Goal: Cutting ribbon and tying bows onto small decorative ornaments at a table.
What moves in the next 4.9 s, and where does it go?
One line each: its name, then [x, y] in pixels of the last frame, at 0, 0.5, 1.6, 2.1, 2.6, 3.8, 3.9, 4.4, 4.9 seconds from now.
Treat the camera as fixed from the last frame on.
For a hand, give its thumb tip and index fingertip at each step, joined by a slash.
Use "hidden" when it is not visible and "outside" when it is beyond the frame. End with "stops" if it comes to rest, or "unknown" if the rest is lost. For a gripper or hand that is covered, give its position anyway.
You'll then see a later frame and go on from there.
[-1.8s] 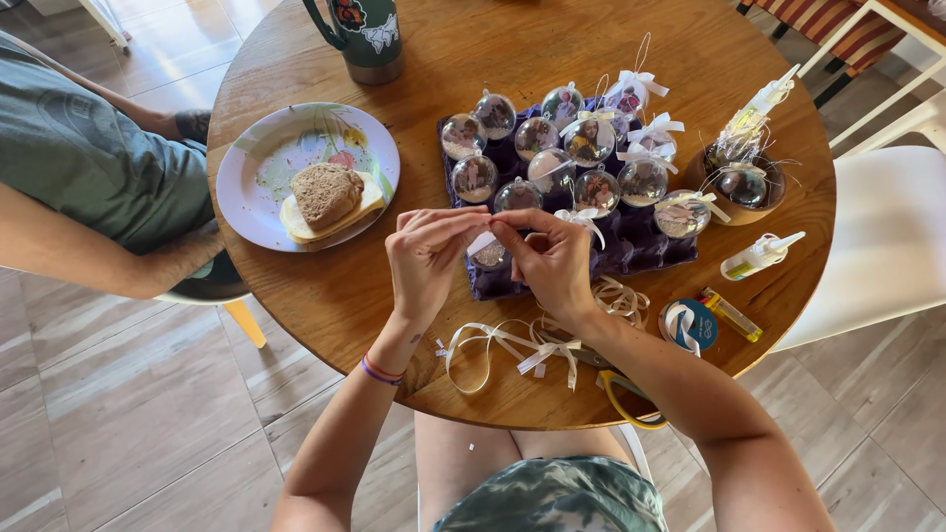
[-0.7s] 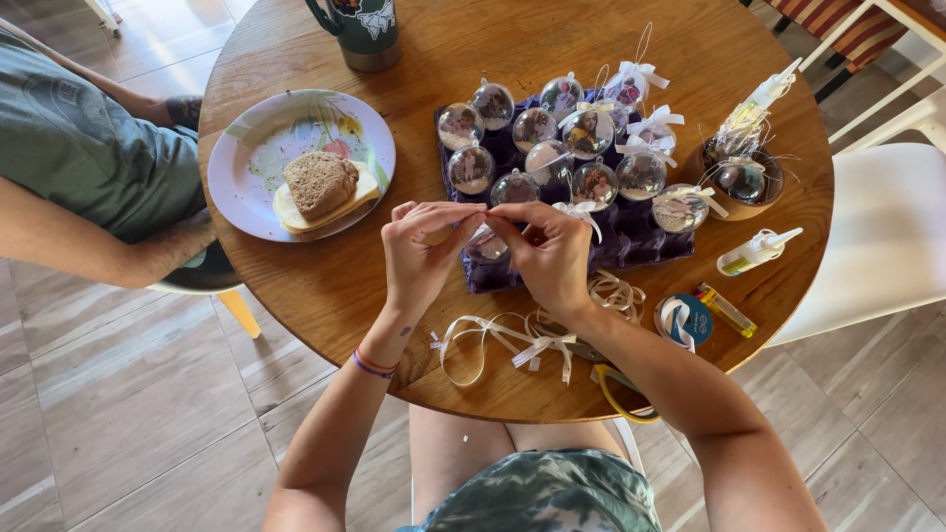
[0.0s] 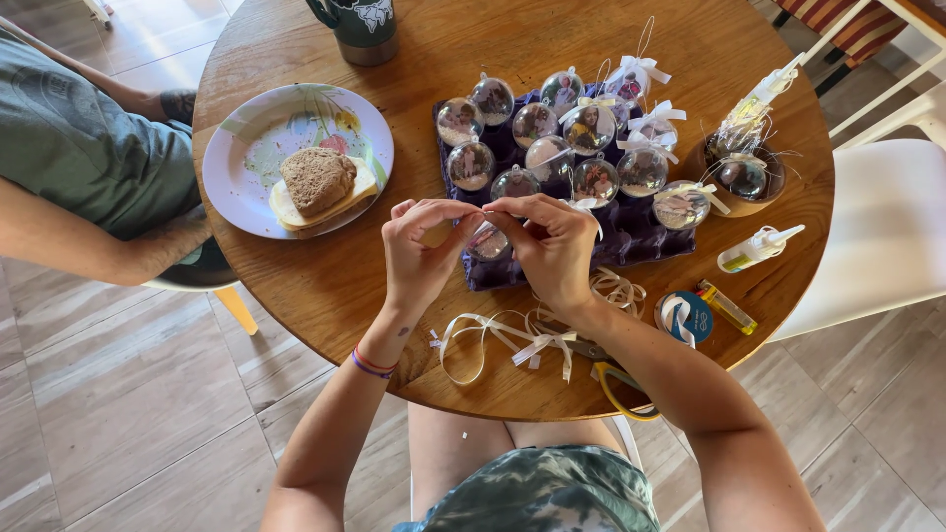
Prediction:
yellow-handled scissors: [610, 374] [610, 374] [610, 374] [610, 374] [610, 374] [644, 346] [667, 341] [604, 299] [551, 290]
left hand: [479, 216]/[482, 215] [477, 221]/[483, 212] [507, 237]/[499, 202] [504, 226]/[497, 199] [513, 204]/[511, 191] [503, 213]/[501, 205] stops
right hand: [490, 211]/[490, 206] [491, 212]/[491, 215] [501, 204]/[502, 202] [493, 208]/[496, 205] [582, 208]/[581, 199] [658, 376]/[653, 333] [690, 375]/[690, 321] [563, 303]/[569, 292] [524, 302]/[547, 293]

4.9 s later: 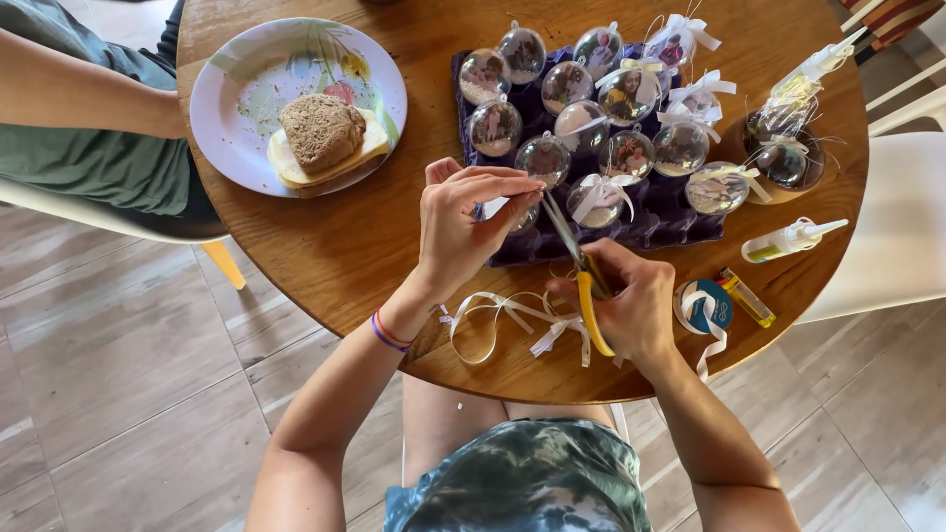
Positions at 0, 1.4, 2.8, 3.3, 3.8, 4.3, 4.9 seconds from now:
yellow-handled scissors: [582, 275] [611, 337] stops
left hand: [537, 194]/[542, 182] [538, 196]/[539, 185] [536, 208]/[519, 162] [519, 184]/[525, 177] [514, 170]/[526, 164] [515, 181]/[513, 173] [524, 194]/[525, 192]
right hand: [550, 284]/[575, 276] [619, 353]/[605, 314] [528, 175]/[515, 177] [532, 168]/[519, 160] [521, 180]/[513, 178] [526, 173]/[517, 172] [528, 158]/[523, 160]

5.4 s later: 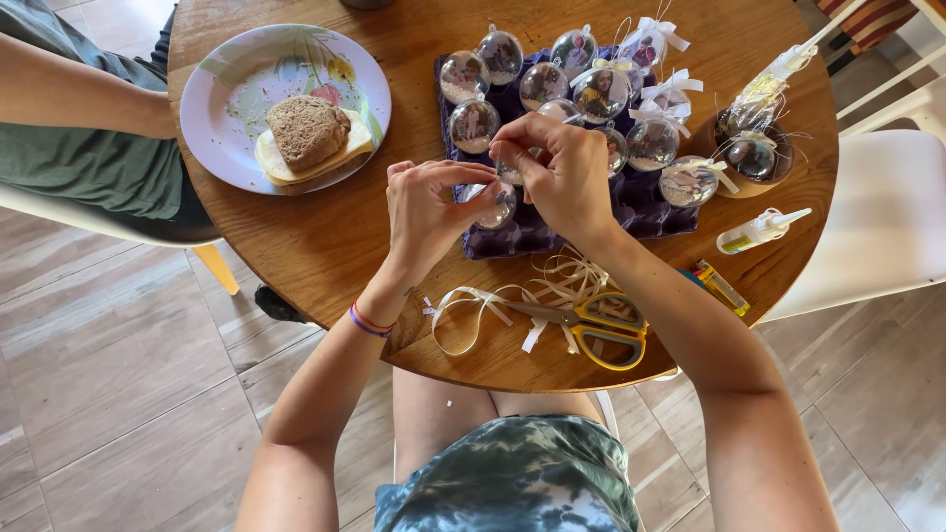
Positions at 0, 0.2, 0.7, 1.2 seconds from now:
left hand: [501, 184]/[501, 184] [500, 185]/[500, 183] [493, 184]/[501, 177] [492, 167]/[494, 173]
right hand: [505, 142]/[495, 146] [501, 140]/[491, 143] [517, 145]/[502, 123] [801, 209]/[816, 192]

